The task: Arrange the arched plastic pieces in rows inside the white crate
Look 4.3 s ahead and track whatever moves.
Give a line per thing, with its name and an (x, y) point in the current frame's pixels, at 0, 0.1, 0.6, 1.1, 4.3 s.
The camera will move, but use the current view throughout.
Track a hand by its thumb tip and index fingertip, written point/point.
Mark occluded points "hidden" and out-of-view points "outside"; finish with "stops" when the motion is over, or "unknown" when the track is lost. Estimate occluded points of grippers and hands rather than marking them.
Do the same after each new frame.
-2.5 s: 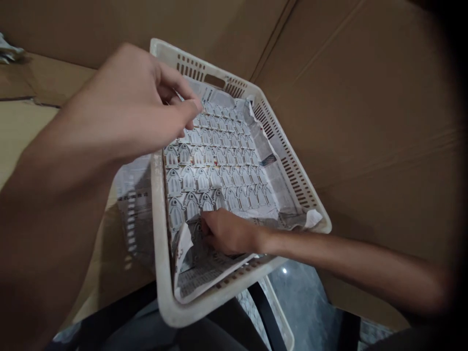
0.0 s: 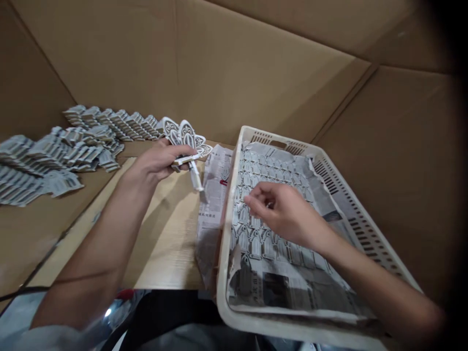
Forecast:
bunch of white and gold arched pieces: (186, 144) (209, 140) (230, 137) (232, 139) hidden
white arched plastic piece: hidden hidden (254, 148) (287, 181) hidden
left hand: (197, 154)/(192, 153) (217, 152)/(212, 153) (240, 156)/(233, 153) (244, 155)/(244, 157) unknown
right hand: (243, 198)/(253, 209) (236, 176)/(240, 186) (245, 147)/(253, 143) (285, 173)/(290, 178) (279, 278)/(293, 288)

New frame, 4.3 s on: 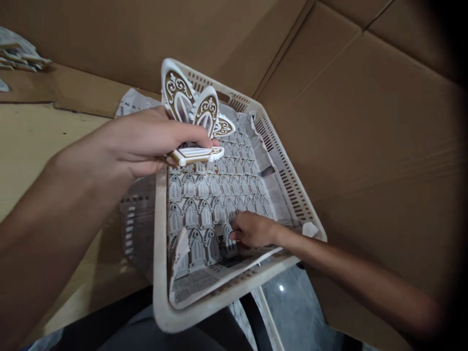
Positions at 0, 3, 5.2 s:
bunch of white and gold arched pieces: hidden (198, 105) (222, 147)
right hand: (230, 239)/(241, 243) (251, 228)/(263, 224) (253, 185)/(248, 157)

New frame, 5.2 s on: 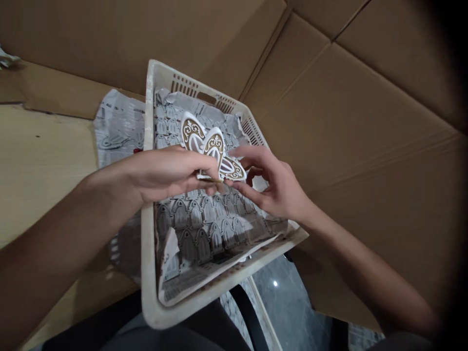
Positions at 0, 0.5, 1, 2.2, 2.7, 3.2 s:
bunch of white and gold arched pieces: (205, 149) (193, 138) (196, 142) (207, 154) (219, 178) (194, 139)
white arched plastic piece: (232, 170) (259, 176) (251, 222) hidden hidden hidden
white arched plastic piece: hidden hidden hidden hidden (237, 186) (268, 208)
left hand: (223, 176)/(224, 183) (216, 160)/(226, 165) (222, 166)/(225, 164) (229, 174)/(228, 184) (250, 199)/(249, 192) (226, 156)/(219, 169)
right hand: (237, 184)/(231, 158) (262, 182)/(255, 183) (255, 226)/(256, 231) (251, 224)/(251, 224) (237, 176)/(235, 169) (259, 211)/(264, 210)

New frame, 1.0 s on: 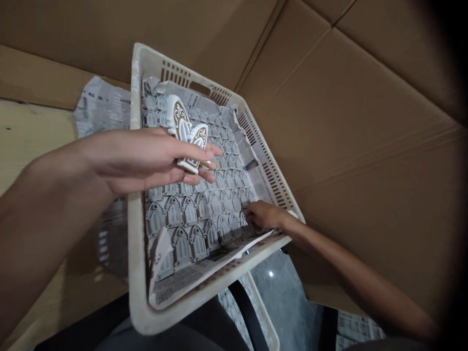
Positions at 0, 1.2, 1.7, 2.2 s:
bunch of white and gold arched pieces: (188, 135) (200, 147) (213, 173) (186, 130)
white arched plastic piece: hidden hidden (233, 181) (265, 204)
left hand: (216, 161)/(220, 158) (223, 169)/(224, 180) (247, 196)/(246, 188) (221, 149)/(213, 163)
right hand: (252, 221)/(253, 227) (248, 220)/(248, 220) (232, 171)/(231, 164) (256, 207)/(260, 206)

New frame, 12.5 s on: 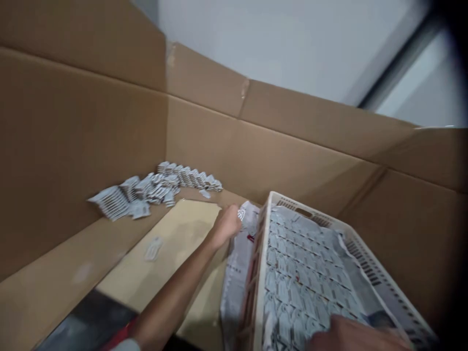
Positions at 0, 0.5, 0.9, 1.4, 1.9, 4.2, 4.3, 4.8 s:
bunch of white and gold arched pieces: (241, 214) (212, 240) stops
left hand: (234, 220)/(240, 218) (197, 300)/(206, 299) outside outside outside outside outside unknown

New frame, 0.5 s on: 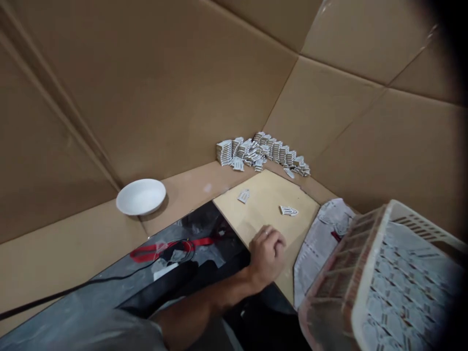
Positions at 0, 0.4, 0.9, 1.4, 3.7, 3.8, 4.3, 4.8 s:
left hand: (277, 243)/(284, 247) (250, 295)/(255, 287) (244, 301)/(235, 273) (231, 313)/(220, 281) (166, 350)/(159, 330) (162, 348)/(156, 327) unknown

